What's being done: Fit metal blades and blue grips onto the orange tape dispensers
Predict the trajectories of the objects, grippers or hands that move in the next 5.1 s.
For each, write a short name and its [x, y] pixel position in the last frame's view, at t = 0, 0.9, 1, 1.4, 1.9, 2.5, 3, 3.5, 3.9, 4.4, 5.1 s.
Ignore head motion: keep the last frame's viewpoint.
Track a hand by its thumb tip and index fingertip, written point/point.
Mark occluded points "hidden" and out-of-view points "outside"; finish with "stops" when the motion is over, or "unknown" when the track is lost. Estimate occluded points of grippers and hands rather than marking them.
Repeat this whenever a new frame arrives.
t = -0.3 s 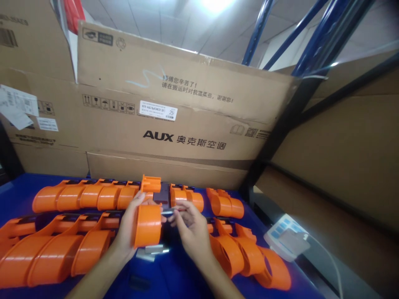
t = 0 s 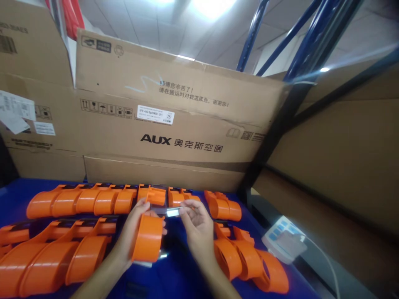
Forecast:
orange tape dispenser: [149, 228] [154, 247] [154, 246] [151, 246] [153, 250] [158, 248] [155, 248] [153, 241] [157, 250] [159, 254] [149, 246]
metal blade: [173, 213] [182, 204] [181, 205] [180, 205] [178, 206] [172, 199] [165, 200] [160, 195] [163, 201] [165, 204] hidden
dark curved blade guard: hidden hidden hidden hidden hidden hidden hidden hidden [176, 209] [170, 210] [159, 200]
left hand: [152, 201]/[153, 212] [160, 204]/[165, 220] [160, 204]/[163, 215] [158, 205]/[160, 223] [162, 209]/[164, 211] [161, 206]/[160, 207] [161, 206]/[158, 206] [156, 203]/[152, 201] [164, 210]/[160, 204] [167, 214]/[163, 207] [156, 208]/[155, 216]
right hand: [182, 206]/[185, 200] [183, 205]/[185, 202] [183, 206]/[183, 202] [184, 206]/[183, 203] [181, 208]/[180, 204] [181, 208]/[177, 201] [178, 212]/[172, 206] [175, 234]/[177, 235] [179, 216]/[176, 203] [177, 216]/[174, 203] [182, 221]/[174, 223]

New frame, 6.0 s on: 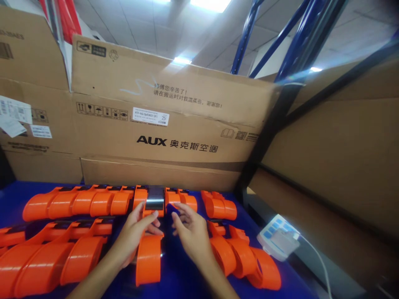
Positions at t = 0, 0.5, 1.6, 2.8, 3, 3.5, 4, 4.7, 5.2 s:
orange tape dispenser: [149, 249] [151, 251] [154, 253] [155, 262] [153, 263] [146, 251] [153, 262] [158, 254] [164, 241]
blue side cap: [171, 209] [173, 207] [168, 216] [166, 217] [165, 218] [148, 206] [160, 219] [155, 211] [150, 212]
left hand: [158, 210]/[155, 206] [160, 212]/[158, 207] [161, 213]/[159, 206] [168, 222]/[170, 209] [168, 221]/[168, 209] [147, 199]/[159, 209] [161, 213]/[164, 208] [154, 206]/[158, 205] [152, 206]/[151, 201]
right hand: [174, 211]/[174, 205] [176, 209]/[174, 205] [168, 219]/[166, 221] [172, 214]/[175, 207] [169, 216]/[176, 214] [173, 252]/[175, 256] [177, 216]/[179, 224] [170, 214]/[170, 216] [169, 217]/[170, 207]

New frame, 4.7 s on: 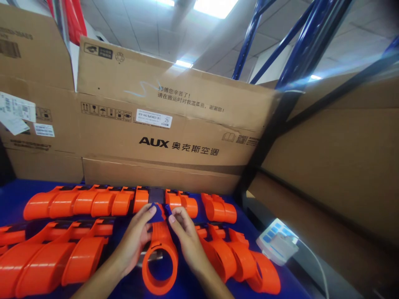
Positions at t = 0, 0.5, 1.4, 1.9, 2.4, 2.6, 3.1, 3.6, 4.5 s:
orange tape dispenser: [160, 256] [165, 242] [154, 218] [153, 220] [153, 219] [163, 226] [162, 231] [177, 213] [201, 202]
blue grip: [168, 211] [171, 216] [169, 222] [168, 224] [168, 224] [172, 218] [155, 210] hidden hidden
left hand: [156, 207]/[159, 207] [154, 208]/[153, 202] [158, 215]/[153, 194] [159, 217]/[153, 202] [159, 215]/[153, 200] [153, 214]/[152, 196] [145, 200]/[147, 197] [146, 199]/[151, 197] [148, 202]/[155, 201]
right hand: [171, 215]/[171, 217] [171, 219]/[172, 209] [164, 230]/[170, 206] [162, 233]/[169, 206] [161, 235]/[169, 205] [169, 228]/[173, 202] [184, 230]/[174, 207] [186, 222]/[190, 199] [201, 194]/[204, 194]

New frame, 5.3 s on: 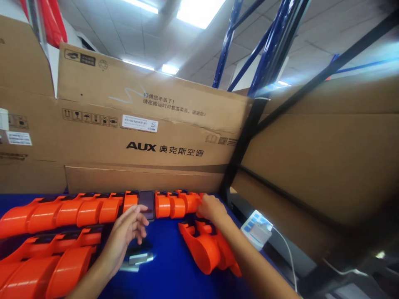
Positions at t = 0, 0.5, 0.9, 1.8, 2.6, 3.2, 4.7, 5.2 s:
orange tape dispenser: [202, 208] [202, 191] [144, 210] [124, 225] [124, 238] [128, 245] [135, 242] [135, 245]
metal blade: hidden hidden hidden hidden [167, 206] [167, 204] [156, 197] [149, 199]
left hand: [139, 207]/[146, 206] [139, 207]/[145, 205] [137, 203]/[148, 201] [132, 202]/[131, 208] [132, 204]/[134, 222] [140, 208]/[143, 213] [140, 206]/[140, 206] [145, 208]/[145, 206]
right hand: [202, 206]/[203, 202] [208, 183]/[209, 184] [156, 218]/[155, 219] [148, 255]/[148, 249] [168, 209]/[166, 215] [167, 206]/[167, 213] [163, 202]/[162, 193] [157, 211]/[149, 207]

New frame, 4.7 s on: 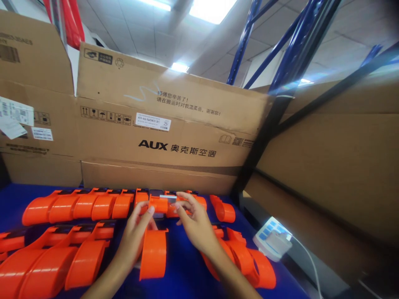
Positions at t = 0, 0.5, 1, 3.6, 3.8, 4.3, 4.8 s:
orange tape dispenser: [154, 244] [154, 248] [139, 230] [139, 240] [141, 242] [152, 250] [153, 250]
metal blade: [168, 197] [162, 199] [144, 188] [146, 192] hidden hidden hidden
dark curved blade guard: hidden hidden hidden [146, 197] [148, 198] [157, 205] [157, 206]
left hand: [153, 206]/[152, 204] [157, 208]/[156, 205] [137, 195]/[137, 210] [143, 209]/[141, 210] [147, 209]/[144, 210] [159, 211]/[156, 207] [160, 212]/[157, 207]
right hand: [175, 202]/[174, 193] [170, 211]/[161, 206] [163, 234]/[163, 230] [160, 240]/[159, 233] [164, 235]/[163, 228] [176, 207]/[178, 206] [170, 210]/[173, 209]

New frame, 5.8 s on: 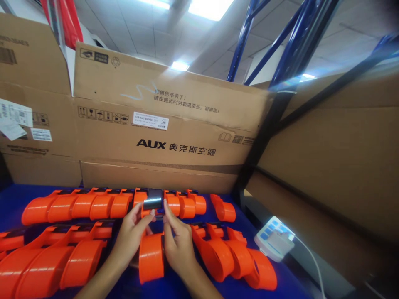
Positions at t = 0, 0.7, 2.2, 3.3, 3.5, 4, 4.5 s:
orange tape dispenser: [152, 248] [151, 261] [138, 244] [141, 239] [140, 239] [142, 241] [143, 241]
blue side cap: [164, 205] [163, 215] [130, 196] [134, 197] [131, 196] [135, 198] [137, 198]
dark curved blade guard: hidden hidden [137, 289] [136, 288] [136, 288] [142, 248] [142, 248]
left hand: [156, 210]/[154, 206] [164, 218]/[166, 207] [130, 198]/[145, 191] [133, 199]/[151, 198] [130, 198]/[151, 200] [135, 199]/[151, 198] [137, 198]/[149, 195]
right hand: [166, 218]/[162, 203] [168, 210]/[167, 205] [140, 261]/[135, 262] unknown

